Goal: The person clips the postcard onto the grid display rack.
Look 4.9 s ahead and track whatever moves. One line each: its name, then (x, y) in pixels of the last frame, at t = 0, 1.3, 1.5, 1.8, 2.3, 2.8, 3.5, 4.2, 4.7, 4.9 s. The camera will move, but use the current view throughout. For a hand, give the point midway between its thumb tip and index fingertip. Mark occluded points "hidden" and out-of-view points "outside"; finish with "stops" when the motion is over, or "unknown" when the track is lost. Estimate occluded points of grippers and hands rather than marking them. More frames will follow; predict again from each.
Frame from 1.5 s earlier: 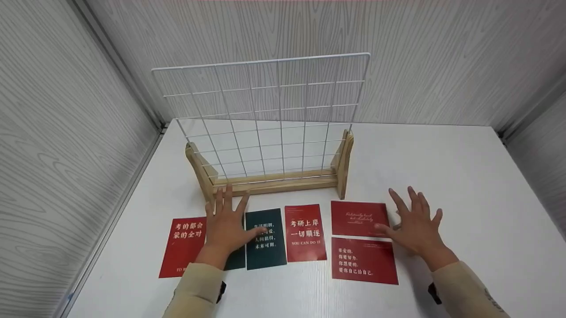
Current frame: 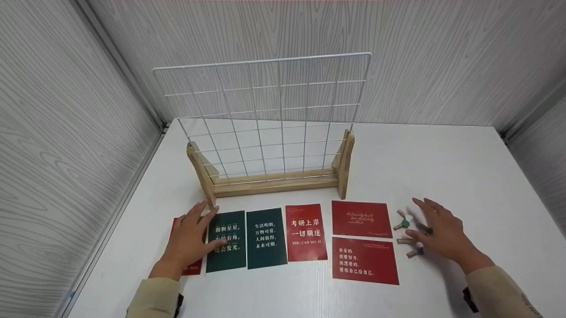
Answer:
red postcard reading 考的都会 蒙的全对: (184, 246) (184, 246) (184, 246) (184, 246) (184, 245) (183, 248) (175, 241) (184, 214) (192, 196) (193, 190)
wooden clip with green heart: (424, 229) (424, 229) (424, 229) (424, 229) (423, 227) (425, 226) (428, 210) (412, 192) (391, 179) (383, 175)
left hand: (219, 219) (182, 219) (180, 219) (178, 219) (177, 218) (171, 218) (156, 210) (160, 186) (166, 168) (166, 163)
right hand: (406, 211) (419, 217) (418, 219) (419, 220) (419, 224) (422, 222) (420, 206) (407, 188) (386, 177) (379, 172)

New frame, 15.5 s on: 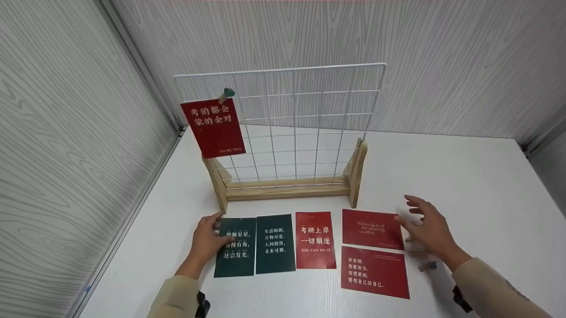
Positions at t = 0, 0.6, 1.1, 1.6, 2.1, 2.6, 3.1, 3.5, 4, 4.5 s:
green postcard reading 做颗星星: (235, 246) (234, 247) (231, 238) (234, 229) (237, 217) (240, 209) (246, 203) (252, 193) (259, 184) (261, 172)
wooden clip with white heart: (415, 227) (415, 227) (413, 227) (413, 225) (404, 210) (388, 194) (367, 183) (346, 173) (325, 167) (314, 154)
left hand: (225, 220) (221, 217) (214, 208) (214, 198) (215, 186) (218, 178) (224, 171) (228, 162) (234, 154) (236, 142)
right hand: (395, 203) (408, 212) (408, 218) (408, 221) (397, 207) (380, 190) (361, 180) (339, 170) (320, 163) (310, 151)

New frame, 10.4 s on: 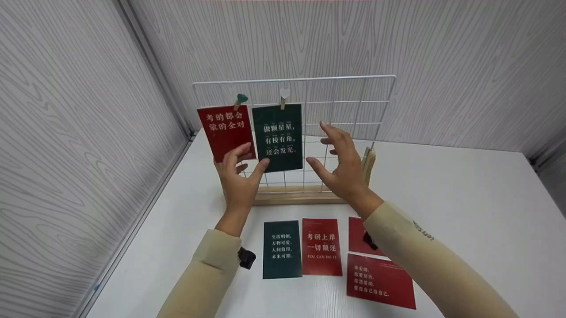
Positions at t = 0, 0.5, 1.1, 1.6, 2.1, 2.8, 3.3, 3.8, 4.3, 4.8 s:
green postcard reading 生活明朗: (282, 249) (282, 249) (282, 249) (282, 249) (282, 249) (282, 249) (282, 248) (276, 241) (281, 229) (299, 217)
wooden clip with green heart: hidden hidden hidden hidden hidden (420, 247) (419, 245) (417, 224) (404, 215) (389, 203)
left hand: (254, 147) (261, 176) (271, 205) (272, 218) (270, 222) (269, 223) (269, 222) (260, 213) (264, 200) (281, 188)
right hand: (311, 138) (331, 165) (362, 190) (384, 205) (408, 219) (409, 240) (412, 240) (409, 223) (395, 211) (380, 199)

